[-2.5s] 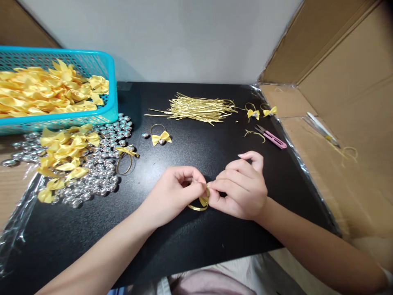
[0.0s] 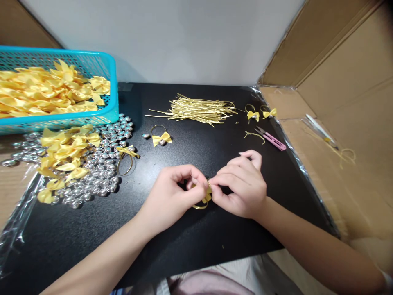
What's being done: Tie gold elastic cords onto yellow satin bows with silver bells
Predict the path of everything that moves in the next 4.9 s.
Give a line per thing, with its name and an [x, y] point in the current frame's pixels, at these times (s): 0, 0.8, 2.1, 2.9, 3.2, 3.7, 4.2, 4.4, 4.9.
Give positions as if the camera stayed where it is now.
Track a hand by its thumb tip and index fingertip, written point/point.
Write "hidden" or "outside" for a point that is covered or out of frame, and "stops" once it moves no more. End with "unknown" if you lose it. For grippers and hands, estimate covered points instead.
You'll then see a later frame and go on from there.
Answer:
yellow satin bow with gold cord loop and bell: [204, 196] [204, 195] [202, 192] [204, 188] [204, 190] [204, 191] [207, 190] stops
left hand: [204, 188]/[205, 194] [203, 186]/[203, 192] [203, 181]/[203, 189] [200, 179]/[201, 187] [201, 179]/[202, 187] [203, 180]/[204, 188] [207, 184]/[206, 182] [208, 183]/[205, 181] [207, 181]/[203, 179]
right hand: [213, 178]/[215, 186] [213, 178]/[215, 184] [207, 181]/[207, 184] [216, 179]/[217, 187] [210, 182]/[208, 185] stops

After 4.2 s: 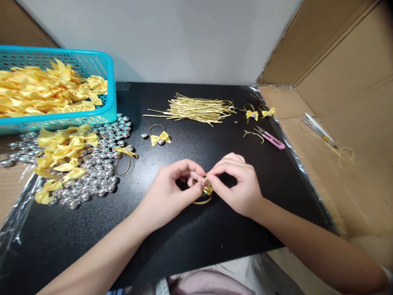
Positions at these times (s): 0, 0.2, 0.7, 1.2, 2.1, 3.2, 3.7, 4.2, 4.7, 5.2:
left hand: [206, 183]/[204, 181] [207, 183]/[204, 181] [205, 180]/[202, 178] [205, 181]/[199, 175] [205, 179]/[197, 176] [205, 180]/[196, 179] [205, 179]/[196, 177] [204, 179]/[196, 176] [206, 180]/[196, 174] [204, 179]/[198, 170]
right hand: [209, 174]/[210, 183] [209, 173]/[210, 183] [207, 176]/[207, 183] [207, 175]/[207, 184] [206, 177]/[204, 179] [206, 176]/[205, 182] [208, 178]/[204, 181] [206, 178]/[202, 179] [207, 176]/[203, 180] [206, 174]/[206, 180]

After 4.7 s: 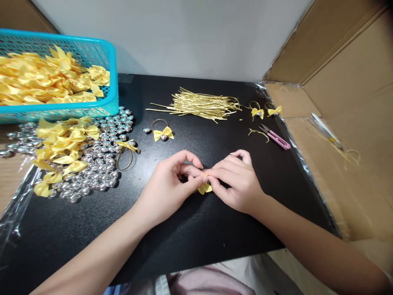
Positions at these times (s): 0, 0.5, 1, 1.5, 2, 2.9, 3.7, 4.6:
left hand: [210, 178]/[200, 171] [208, 177]/[202, 167] [201, 175]/[203, 179] [202, 174]/[199, 180] [202, 175]/[199, 181] [204, 179]/[202, 186] stops
right hand: [210, 174]/[207, 178] [210, 172]/[209, 178] [211, 172]/[209, 179] [208, 175]/[209, 181] [209, 173]/[210, 181] [211, 175]/[214, 183] stops

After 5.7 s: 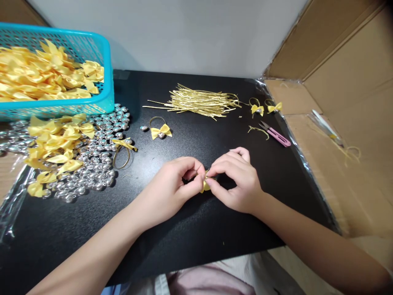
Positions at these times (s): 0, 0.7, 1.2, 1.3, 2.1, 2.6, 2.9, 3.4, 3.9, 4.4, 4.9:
left hand: [202, 179]/[199, 186] [204, 176]/[199, 186] [206, 177]/[200, 187] [205, 177]/[199, 186] [205, 177]/[200, 186] [206, 177]/[201, 185] [205, 177]/[200, 186] [204, 180]/[200, 186] [203, 179]/[199, 187] [203, 174]/[200, 183] [206, 176]/[206, 183]

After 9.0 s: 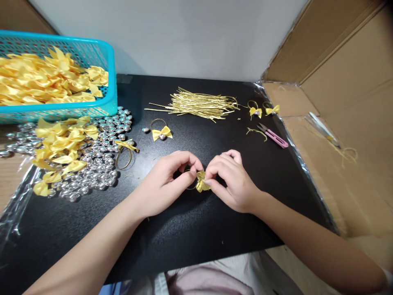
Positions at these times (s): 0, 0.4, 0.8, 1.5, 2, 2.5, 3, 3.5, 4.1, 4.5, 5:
yellow satin bow with gold cord loop and bell: [201, 182] [203, 186] [202, 187] [201, 180] [202, 186] [205, 182] [207, 179] [207, 179] [207, 186] [207, 183] [205, 198]
left hand: [196, 170]/[199, 177] [200, 178]/[200, 184] [200, 175]/[198, 185] [200, 166]/[197, 176] [208, 171]/[206, 179] [202, 172]/[201, 181] [203, 170]/[202, 179] [205, 172]/[203, 177] [204, 173]/[202, 181] [200, 174]/[196, 181] [205, 189]/[182, 190]
right hand: [207, 177]/[211, 184] [206, 178]/[210, 185] [207, 177]/[211, 184] [208, 175]/[209, 175] [203, 176]/[204, 175] [209, 174]/[211, 181] [211, 171]/[213, 179] [209, 172]/[212, 179] [209, 175]/[212, 182] [209, 177]/[212, 185] [206, 185]/[210, 191]

